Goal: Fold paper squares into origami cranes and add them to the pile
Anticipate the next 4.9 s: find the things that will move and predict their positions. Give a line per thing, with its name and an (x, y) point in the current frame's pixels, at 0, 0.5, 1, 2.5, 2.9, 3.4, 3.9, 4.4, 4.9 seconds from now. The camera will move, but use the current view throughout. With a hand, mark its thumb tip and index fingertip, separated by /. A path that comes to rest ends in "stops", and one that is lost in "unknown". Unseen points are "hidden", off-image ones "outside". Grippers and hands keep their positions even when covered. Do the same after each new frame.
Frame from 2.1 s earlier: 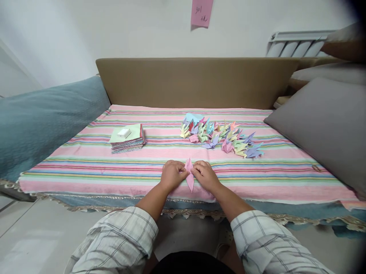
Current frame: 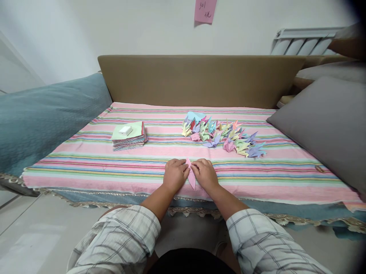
pink origami crane: (192, 174) (192, 175) (191, 175) (192, 177) (194, 172) (192, 174) (191, 176) (191, 174) (190, 166)
left hand: (190, 168)/(190, 167) (190, 168)/(190, 168) (187, 168)/(188, 165) (194, 173)/(192, 167) (192, 163)/(190, 166) (190, 169)/(184, 167) (189, 171)/(190, 174) (191, 180)/(194, 176) (192, 175)/(189, 176)
right hand: (192, 166)/(191, 164) (192, 166)/(189, 163) (192, 167)/(188, 162) (194, 166)/(188, 164) (195, 164)/(196, 164) (191, 166)/(194, 162) (195, 171)/(191, 172) (198, 178)/(191, 175) (194, 174)/(193, 175)

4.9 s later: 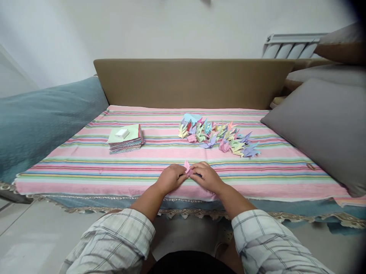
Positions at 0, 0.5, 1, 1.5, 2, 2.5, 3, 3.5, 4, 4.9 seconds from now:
left hand: (189, 176)/(186, 177) (187, 173)/(185, 175) (185, 173)/(183, 173) (187, 173)/(189, 169) (186, 173)/(187, 168) (186, 173)/(187, 166) (186, 173)/(185, 172) (186, 173)/(184, 170) (186, 174)/(185, 168) (185, 175)/(181, 164)
right hand: (191, 176)/(190, 176) (190, 171)/(191, 174) (190, 169)/(192, 174) (190, 169)/(192, 174) (190, 169)/(188, 168) (190, 169)/(186, 165) stops

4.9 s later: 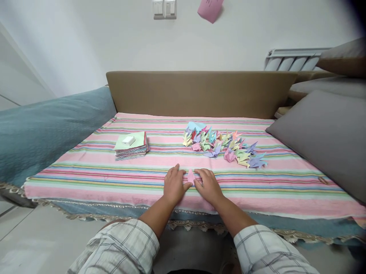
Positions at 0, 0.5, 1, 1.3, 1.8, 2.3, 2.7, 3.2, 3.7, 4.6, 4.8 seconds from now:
pink origami crane: (191, 177) (191, 175) (194, 172) (192, 171) (192, 172) (195, 171) (195, 172) (195, 174) (196, 173) (194, 175) (194, 176)
left hand: (190, 184)/(186, 173) (193, 182)/(189, 174) (195, 178)/(186, 165) (196, 177)/(189, 168) (195, 177)/(189, 171) (197, 179)/(194, 173) (197, 178)/(194, 174) (198, 179)/(193, 177) (197, 180)/(193, 172) (196, 177)/(192, 180) (196, 176)/(194, 178)
right hand: (196, 180)/(192, 172) (194, 179)/(193, 175) (196, 176)/(197, 172) (196, 175)/(199, 171) (198, 175)/(198, 174) stops

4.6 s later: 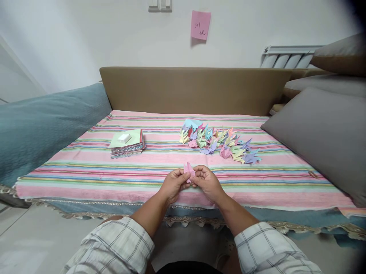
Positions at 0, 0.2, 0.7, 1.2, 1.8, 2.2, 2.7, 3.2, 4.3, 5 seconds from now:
pink origami crane: (190, 172) (190, 173) (188, 174) (190, 179) (190, 180) (191, 183) (192, 185) (190, 182) (187, 176) (187, 175)
left hand: (192, 173)/(188, 177) (192, 173)/(190, 175) (192, 177)/(190, 176) (192, 180)/(194, 179) (194, 183)/(194, 184) (195, 187)/(192, 189) (195, 190)/(192, 191) (196, 185)/(195, 185) (193, 175)/(191, 177) (192, 174)/(191, 178)
right hand: (191, 178)/(193, 172) (195, 174)/(194, 172) (193, 177)/(192, 175) (194, 177)/(192, 175) (194, 180)/(191, 173) (194, 183)/(195, 178) (197, 186)/(199, 184) (197, 182)/(196, 184) (193, 179)/(193, 173) (190, 179)/(191, 178)

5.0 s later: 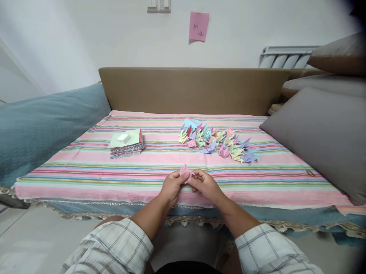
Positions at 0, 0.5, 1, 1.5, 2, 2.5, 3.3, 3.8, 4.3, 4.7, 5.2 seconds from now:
pink origami crane: (185, 174) (186, 177) (186, 177) (188, 174) (189, 170) (189, 174) (191, 173) (190, 174) (192, 174) stops
right hand: (189, 179)/(190, 178) (187, 182)/(192, 186) (186, 182)/(190, 188) (187, 182)/(189, 185) (190, 180)/(190, 180) (195, 175)/(192, 174) (194, 174)/(192, 176) (193, 175)/(194, 175) (195, 173)/(195, 176) (196, 171)/(196, 175) (196, 172)/(196, 173)

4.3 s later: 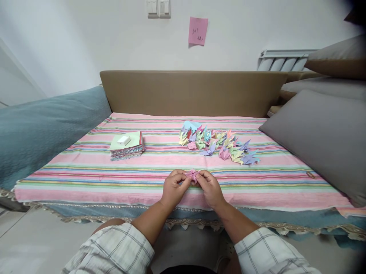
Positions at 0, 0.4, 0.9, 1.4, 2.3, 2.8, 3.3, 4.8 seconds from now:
left hand: (191, 178)/(192, 182) (191, 178)/(192, 183) (191, 178)/(191, 183) (190, 175)/(186, 178) (190, 172)/(191, 183) (190, 173)/(192, 182) (191, 172)/(193, 182) (188, 169)/(193, 174)
right hand: (196, 175)/(195, 178) (197, 173)/(197, 177) (196, 174)/(197, 175) (194, 175)/(192, 175) (193, 175)/(191, 179) (194, 174)/(193, 181) (196, 171)/(195, 181) (200, 168)/(200, 177)

